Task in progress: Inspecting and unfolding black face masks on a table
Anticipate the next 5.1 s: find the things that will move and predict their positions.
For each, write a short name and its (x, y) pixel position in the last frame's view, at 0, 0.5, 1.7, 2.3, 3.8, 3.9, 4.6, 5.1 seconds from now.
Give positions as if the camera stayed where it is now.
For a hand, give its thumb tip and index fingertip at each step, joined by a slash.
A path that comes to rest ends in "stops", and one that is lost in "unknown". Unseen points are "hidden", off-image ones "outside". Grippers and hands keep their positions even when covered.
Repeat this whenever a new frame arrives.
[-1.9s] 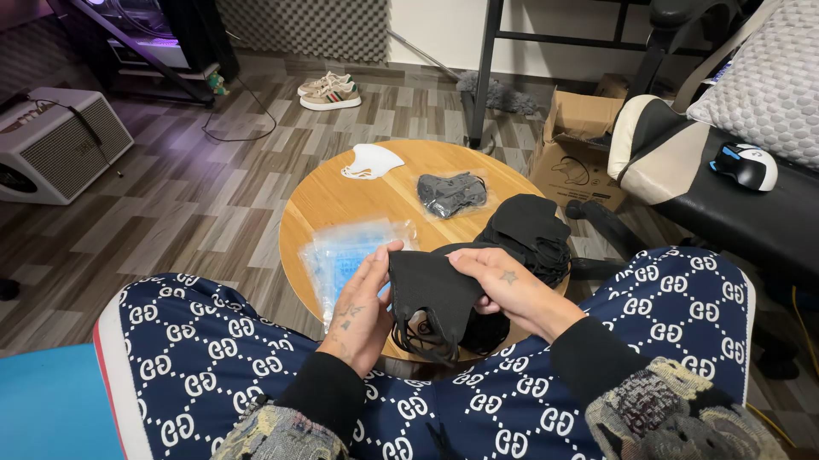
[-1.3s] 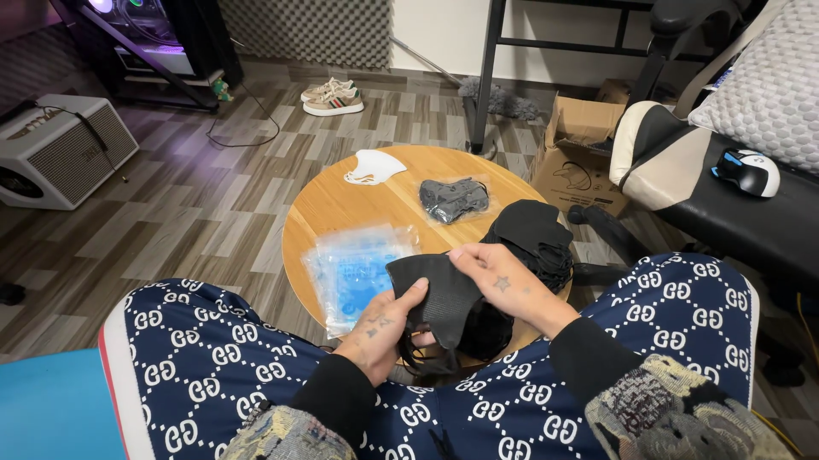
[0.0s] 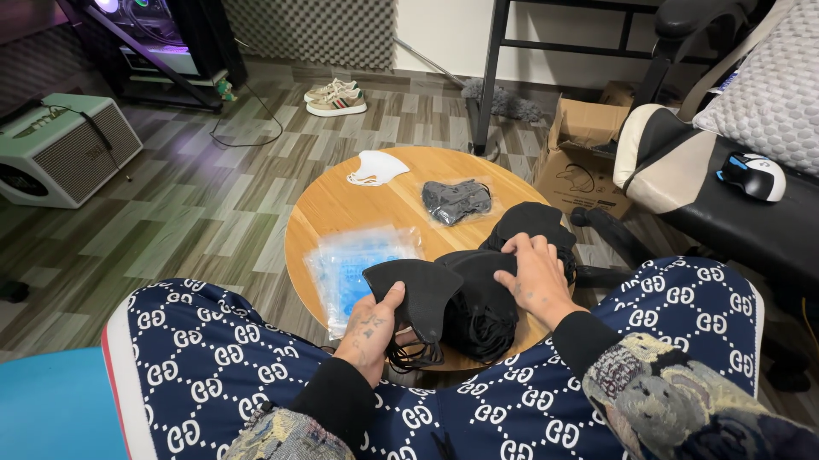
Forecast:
stack of black face masks: (416, 296) (415, 295) (424, 302) (440, 299) (411, 295) (411, 295) (407, 291) (400, 298)
black face mask: (477, 276) (487, 272) (433, 287) (441, 291) (411, 293) (411, 293) (407, 289) hidden
black face mask: hidden hidden hidden hidden (479, 277) (479, 277) (497, 267) (430, 287)
left hand: (399, 284)/(416, 286) (398, 282)/(414, 287) (424, 255)/(431, 275) (392, 249)/(404, 239) (400, 286)/(413, 291) (399, 286)/(414, 291) (405, 275)/(398, 286) (419, 269)/(412, 277)
right hand: (498, 275)/(507, 254) (515, 247)/(509, 245) (457, 263)/(460, 258) (460, 257)/(450, 269) (502, 284)/(517, 257) (502, 283)/(519, 257) (533, 239)/(526, 235) (462, 267)/(459, 264)

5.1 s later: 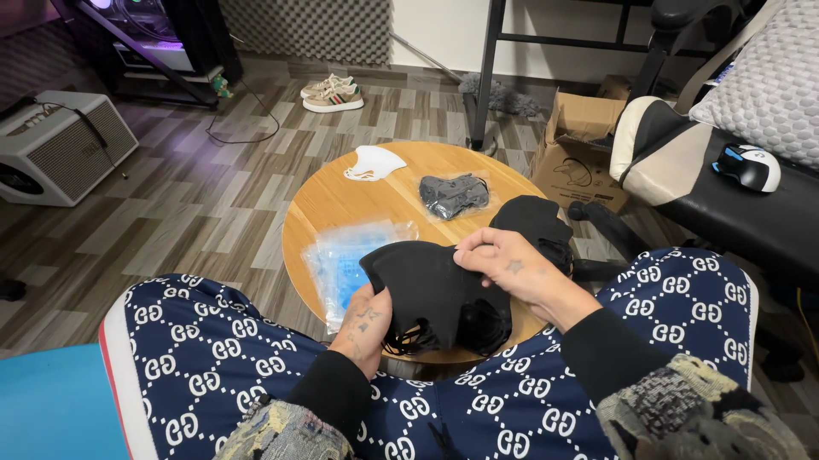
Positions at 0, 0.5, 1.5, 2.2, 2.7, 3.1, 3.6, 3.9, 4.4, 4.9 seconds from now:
stack of black face masks: (397, 291) (407, 288) (429, 292) (428, 294) (410, 287) (408, 288) (400, 280) (393, 270) (415, 299) (425, 294)
black face mask: (426, 281) (424, 280) (430, 284) (429, 289) (410, 284) (408, 285) (400, 278) (389, 265) hidden hidden
black face mask: hidden hidden hidden hidden (471, 270) (471, 270) (493, 259) (446, 297) (424, 287) (429, 287)
left hand: (415, 263)/(408, 271) (420, 262)/(422, 273) (379, 246)/(401, 238) (424, 275)/(424, 292) (408, 266)/(401, 284) (404, 266)/(392, 283) (396, 258)/(387, 274) (413, 259)/(414, 275) (429, 276)/(426, 287) (418, 253)/(424, 273)
right hand: (458, 261)/(456, 257) (455, 259)/(459, 257) (442, 255)/(432, 275) (447, 255)/(444, 262) (482, 283)/(490, 250) (487, 273)/(498, 250) (504, 230)/(502, 229) (449, 259)/(443, 262) (435, 259)/(439, 255) (442, 254)/(440, 257)

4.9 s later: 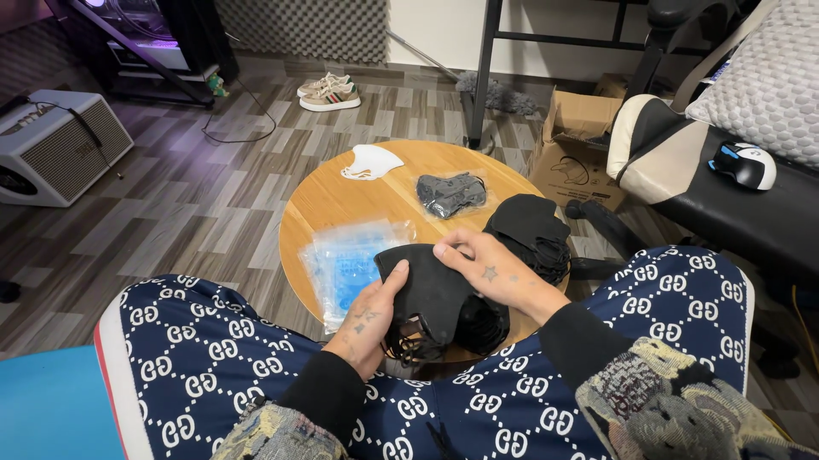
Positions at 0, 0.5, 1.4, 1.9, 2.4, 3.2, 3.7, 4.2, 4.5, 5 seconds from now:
stack of black face masks: (424, 294) (425, 295) (406, 282) (409, 285) (405, 283) (406, 293) (417, 294) (424, 286) stops
black face mask: (427, 286) (426, 288) (407, 280) (409, 282) (406, 280) hidden hidden hidden hidden hidden
black face mask: hidden hidden (468, 268) (468, 268) (481, 259) (416, 280) (424, 279) (426, 277) (425, 284) (427, 286)
left hand: (417, 253)/(423, 273) (377, 248)/(398, 241) (391, 273)/(402, 277) (393, 276)/(405, 278) (389, 274)/(402, 275) (411, 263)/(417, 270) (395, 226)/(402, 254) (361, 235)/(388, 226) (373, 250)/(394, 239) (416, 265)/(442, 285)
right hand: (441, 254)/(439, 256) (438, 257)/(428, 280) (477, 272)/(485, 244) (488, 265)/(494, 246) (500, 234)/(493, 231) (429, 252)/(432, 247) (433, 251)/(437, 249) (444, 246)/(438, 267) (436, 250)/(429, 276) (432, 246)/(430, 270)

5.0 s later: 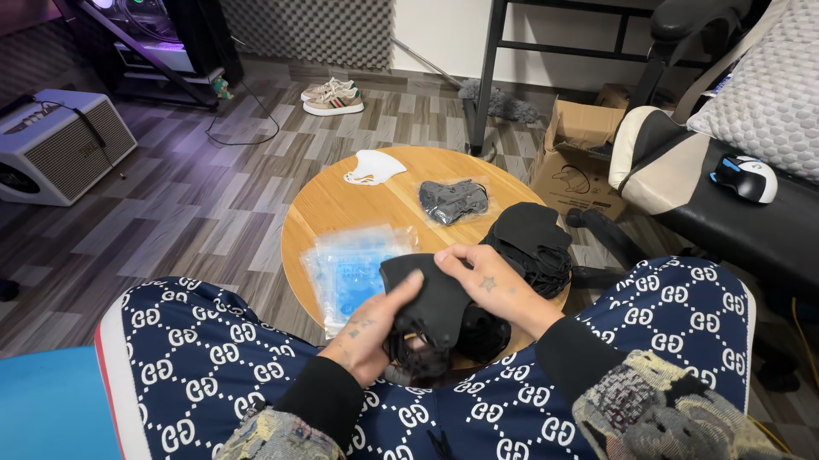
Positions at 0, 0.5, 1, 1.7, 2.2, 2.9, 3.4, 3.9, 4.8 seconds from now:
stack of black face masks: (429, 298) (410, 293) (411, 294) (403, 289) (408, 302) (426, 300) (427, 303) (429, 304) (406, 291)
black face mask: (430, 294) (410, 290) (411, 290) (403, 285) hidden hidden hidden hidden hidden
black face mask: hidden (470, 276) (470, 276) (502, 270) (423, 295) (428, 291) (428, 295) (430, 298) (406, 287)
left hand: (421, 273)/(445, 293) (397, 280)/(408, 285) (397, 281)/(408, 287) (387, 277)/(399, 279) (416, 286)/(421, 283) (415, 256)/(416, 277) (378, 254)/(399, 245) (422, 287)/(427, 304) (389, 279)/(401, 283)
right hand: (436, 253)/(434, 278) (483, 279)/(489, 258) (481, 287)/(497, 252) (521, 242)/(506, 254) (440, 267)/(448, 269) (443, 257)/(440, 270) (443, 261)/(431, 286) (442, 266)/(440, 291) (499, 277)/(514, 255)

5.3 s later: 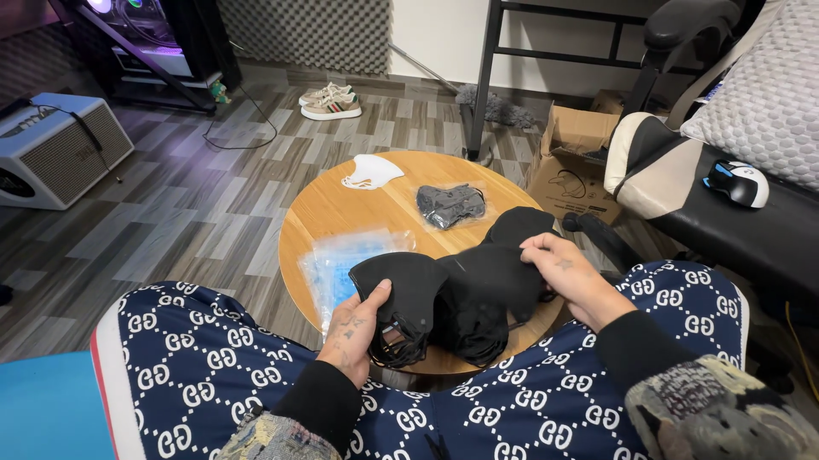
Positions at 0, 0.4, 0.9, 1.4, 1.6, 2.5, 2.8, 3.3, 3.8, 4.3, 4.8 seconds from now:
stack of black face masks: (403, 291) (407, 302) (419, 303) (428, 304) (429, 308) (407, 297) (406, 295) (403, 294) (387, 282) (409, 302) (421, 302)
black face mask: (498, 275) (417, 295) (425, 289) (430, 296) (430, 300) (407, 291) (406, 289) (403, 290) (382, 275) hidden hidden
black face mask: hidden hidden hidden hidden hidden (473, 281) (473, 281) (487, 266) (444, 294) (417, 289) (425, 293)
left hand: (386, 280)/(396, 285) (409, 289)/(413, 283) (393, 240)/(411, 272) (375, 252)/(396, 247) (381, 257)/(403, 253) (403, 278)/(380, 283) (403, 277)/(380, 281) (399, 278)/(380, 282) (401, 279)/(390, 277) (409, 293)/(411, 278) (406, 276)/(422, 279)
right hand: (526, 255)/(520, 255) (444, 272)/(452, 273) (453, 268)/(458, 262) (447, 269)/(439, 285) (443, 273)/(430, 291) (487, 288)/(502, 256) (489, 295)/(508, 256) (515, 259)/(516, 249) (472, 270)/(462, 270) (443, 264)/(452, 269) (442, 258)/(440, 264)

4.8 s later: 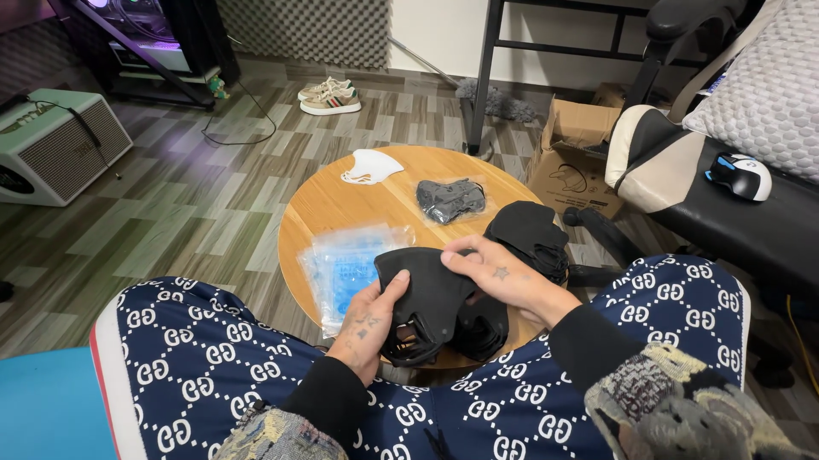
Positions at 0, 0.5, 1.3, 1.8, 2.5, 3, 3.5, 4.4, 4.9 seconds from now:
stack of black face masks: (421, 296) (427, 297) (405, 291) (397, 290) (398, 287) (380, 277) (412, 298) (429, 299) (447, 278)
black face mask: (425, 287) (429, 289) (405, 285) (397, 284) (398, 282) (372, 269) hidden hidden hidden
black face mask: hidden hidden (469, 283) (469, 283) (477, 279) (438, 285) (423, 287) (430, 291) (447, 271)
left hand: (405, 270)/(422, 274) (380, 256)/(395, 246) (407, 273)/(393, 286) (396, 273)/(387, 282) (393, 274)/(386, 281) (402, 270)/(400, 282) (392, 262)/(423, 281) (375, 250)/(404, 247) (421, 266)/(407, 255)
right hand: (442, 253)/(440, 258) (439, 257)/(429, 284) (465, 251)/(464, 257) (490, 288)/(500, 263) (503, 267)/(508, 257) (466, 258)/(463, 259) (442, 264)/(453, 268) (438, 259)/(424, 279) (444, 265)/(440, 269)

